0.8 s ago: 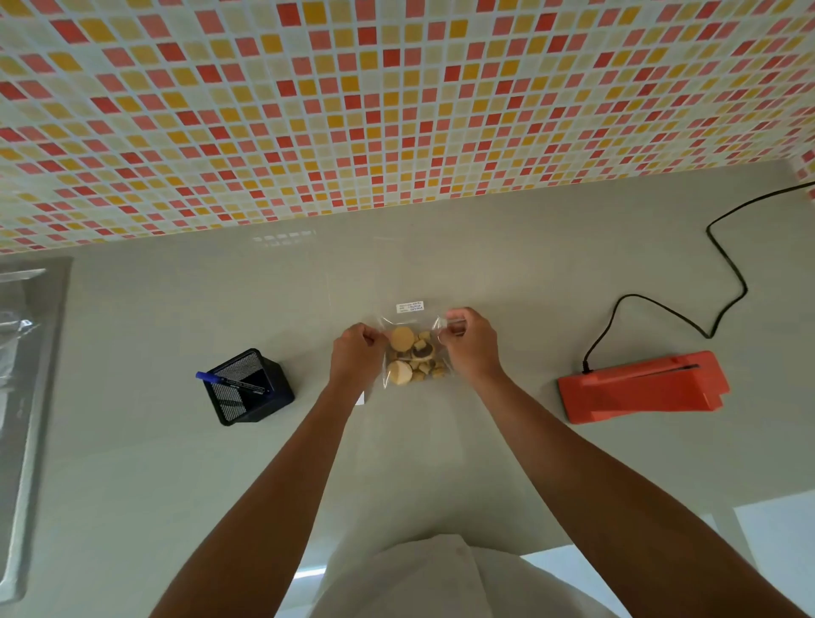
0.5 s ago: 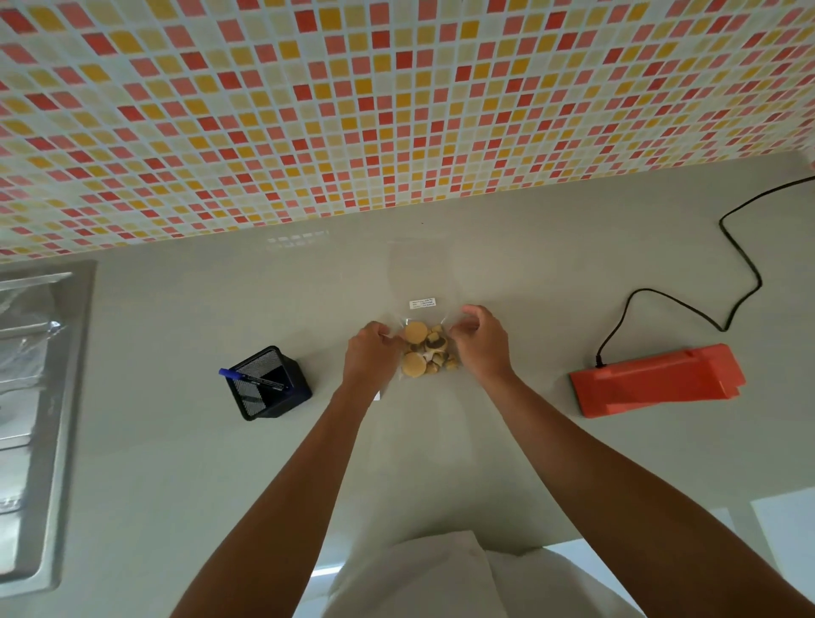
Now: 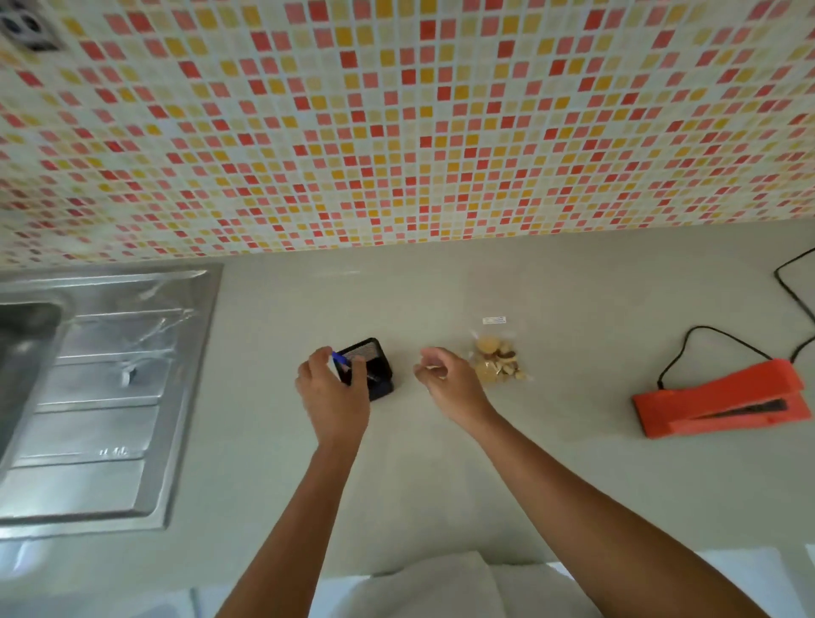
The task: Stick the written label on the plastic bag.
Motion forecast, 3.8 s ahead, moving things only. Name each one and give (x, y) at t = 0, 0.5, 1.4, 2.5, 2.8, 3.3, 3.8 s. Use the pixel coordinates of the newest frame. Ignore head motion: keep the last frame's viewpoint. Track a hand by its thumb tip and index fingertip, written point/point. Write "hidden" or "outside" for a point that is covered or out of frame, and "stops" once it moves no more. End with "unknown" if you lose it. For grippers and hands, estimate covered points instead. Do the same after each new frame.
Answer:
black mesh pen holder with blue pen: (367, 367) (362, 357) (353, 320) stops
orange heat sealer: (722, 403) (722, 403) (722, 403) (712, 405) (685, 367) (647, 308) (673, 310)
left hand: (356, 360)/(330, 351) (356, 360)/(344, 358) (404, 319)/(390, 307) (692, 444)/(691, 401) (670, 402)/(654, 367) (628, 334)/(620, 302) (650, 331)/(600, 278)
right hand: (417, 368)/(420, 354) (375, 373)/(373, 363) (434, 321)/(438, 305) (809, 405)/(784, 397) (770, 364)/(754, 360) (721, 302)/(703, 304) (753, 289)/(747, 274)

